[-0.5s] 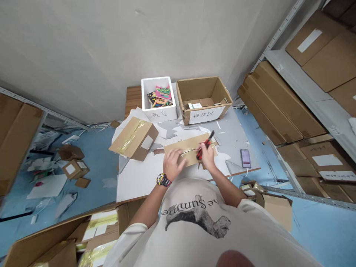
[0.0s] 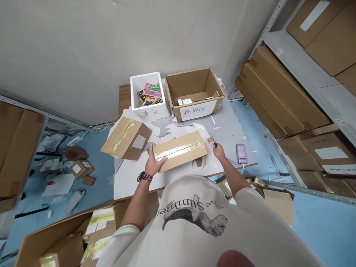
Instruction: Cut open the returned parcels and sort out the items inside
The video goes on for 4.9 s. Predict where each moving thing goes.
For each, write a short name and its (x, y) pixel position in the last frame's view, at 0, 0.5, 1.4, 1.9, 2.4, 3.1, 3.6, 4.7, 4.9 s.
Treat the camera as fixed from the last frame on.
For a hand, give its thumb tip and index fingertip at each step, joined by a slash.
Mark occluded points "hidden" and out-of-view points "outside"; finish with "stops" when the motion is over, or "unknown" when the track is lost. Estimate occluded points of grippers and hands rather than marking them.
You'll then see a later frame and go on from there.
red and black utility knife: (215, 144) (217, 145) (217, 145) (217, 145) (217, 145) (221, 148) (209, 154) (160, 174) (163, 175)
left hand: (166, 157)/(151, 145) (147, 148)/(155, 145) (164, 166)/(165, 161) (169, 151)/(165, 150) (167, 165)/(164, 159) (167, 152)/(159, 144) (167, 159)/(158, 145) stops
right hand: (213, 144)/(213, 144) (209, 140)/(206, 141) (206, 148)/(203, 143) (195, 151)/(194, 141) (206, 154)/(203, 146) (217, 147)/(219, 148) (208, 133)/(208, 129) (176, 148)/(167, 148) (180, 147)/(173, 147)

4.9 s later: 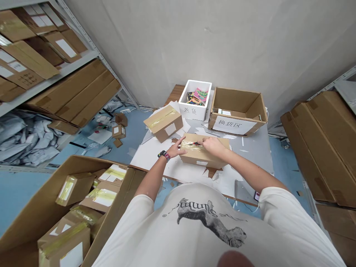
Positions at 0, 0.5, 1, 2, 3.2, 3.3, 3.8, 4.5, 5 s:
red and black utility knife: (200, 143) (211, 145) (210, 144) (218, 142) (215, 138) (215, 140) (212, 137) (220, 132) (218, 138)
left hand: (187, 152)/(185, 136) (186, 153)/(184, 137) (186, 152)/(184, 136) (187, 151)/(184, 137) (195, 145)/(197, 144) (194, 144)/(196, 144) (195, 143)/(197, 143) (200, 140)/(201, 141) (197, 137)/(198, 137)
right hand: (204, 145)/(198, 143) (215, 147)/(208, 145) (217, 148)/(209, 145) (227, 149)/(216, 144) (218, 147)/(214, 142) (220, 149)/(214, 144) (221, 146)/(215, 141) (224, 142)/(220, 135) (221, 149)/(215, 143)

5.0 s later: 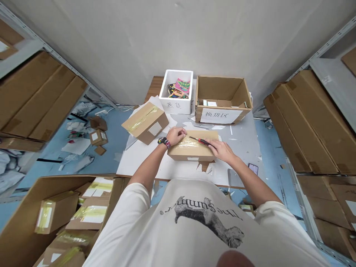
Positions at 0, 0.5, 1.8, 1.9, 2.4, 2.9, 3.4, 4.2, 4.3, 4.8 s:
red and black utility knife: (204, 142) (204, 144) (232, 144) (232, 144) (243, 147) (227, 145) (237, 139) (229, 145) stops
left hand: (184, 135)/(185, 135) (184, 137)/(185, 136) (186, 135)/(185, 134) (185, 134)/(185, 134) (203, 143)/(207, 135) (204, 140)/(207, 135) (206, 145)/(207, 140) (211, 159)/(208, 144) (210, 159)/(208, 144) (207, 159)/(205, 144)
right hand: (210, 145)/(204, 139) (209, 146)/(199, 141) (242, 148)/(228, 142) (243, 149)/(229, 143) (250, 155)/(244, 145) (234, 151)/(225, 145) (240, 144)/(235, 138) (233, 145)/(231, 150) (232, 145)/(231, 149) (230, 144)/(229, 147)

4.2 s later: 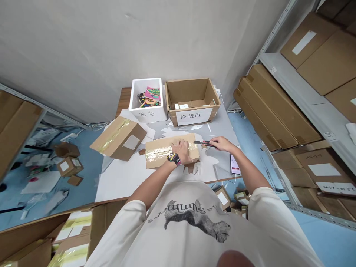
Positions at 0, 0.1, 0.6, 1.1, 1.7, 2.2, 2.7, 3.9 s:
red and black utility knife: (206, 143) (206, 143) (205, 142) (204, 140) (206, 142) (210, 146) (181, 142) (137, 159)
left hand: (193, 161)/(188, 146) (192, 161)/(187, 147) (190, 162)/(185, 147) (188, 163)/(185, 148) (187, 162)/(188, 148) (189, 160)/(191, 145) (175, 152)/(178, 143) (136, 162)/(141, 158)
right hand: (210, 142)/(210, 146) (209, 142)/(210, 146) (207, 142)/(208, 144) (206, 140)/(207, 144) (203, 145)/(207, 147) (210, 145)/(215, 149) (179, 152)/(182, 139) (165, 165)/(164, 152)

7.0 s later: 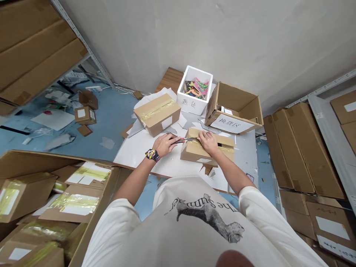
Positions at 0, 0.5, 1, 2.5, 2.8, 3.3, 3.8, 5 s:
red and black utility knife: (180, 140) (179, 140) (180, 138) (158, 150) stops
left hand: (177, 144)/(181, 138) (177, 142)/(181, 136) (178, 141)/(182, 135) (197, 148)/(200, 141) (201, 146)/(201, 150) (196, 148)/(193, 147) (192, 157)/(193, 147) (191, 158)/(196, 137)
right hand: (197, 138)/(197, 135) (198, 134)/(199, 138) (198, 135)/(201, 138) (211, 153)/(213, 147) (210, 167)/(207, 165) (208, 158)/(209, 154) (218, 160)/(223, 148) (224, 143)/(229, 135)

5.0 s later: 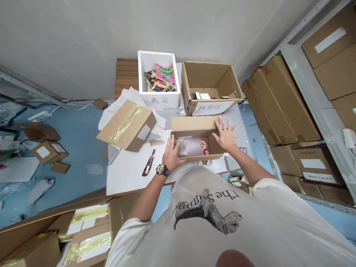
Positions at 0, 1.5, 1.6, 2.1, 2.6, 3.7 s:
long taped cardboard parcel: (197, 141) (196, 140) (196, 139) (194, 140) hidden (209, 136)
magenta booklet in translucent wrap: (194, 146) hidden (194, 144) (223, 137) (231, 137) (208, 139)
left hand: (185, 160)/(181, 140) (185, 160)/(183, 143) (185, 160)/(183, 143) (186, 164)/(183, 158) unknown

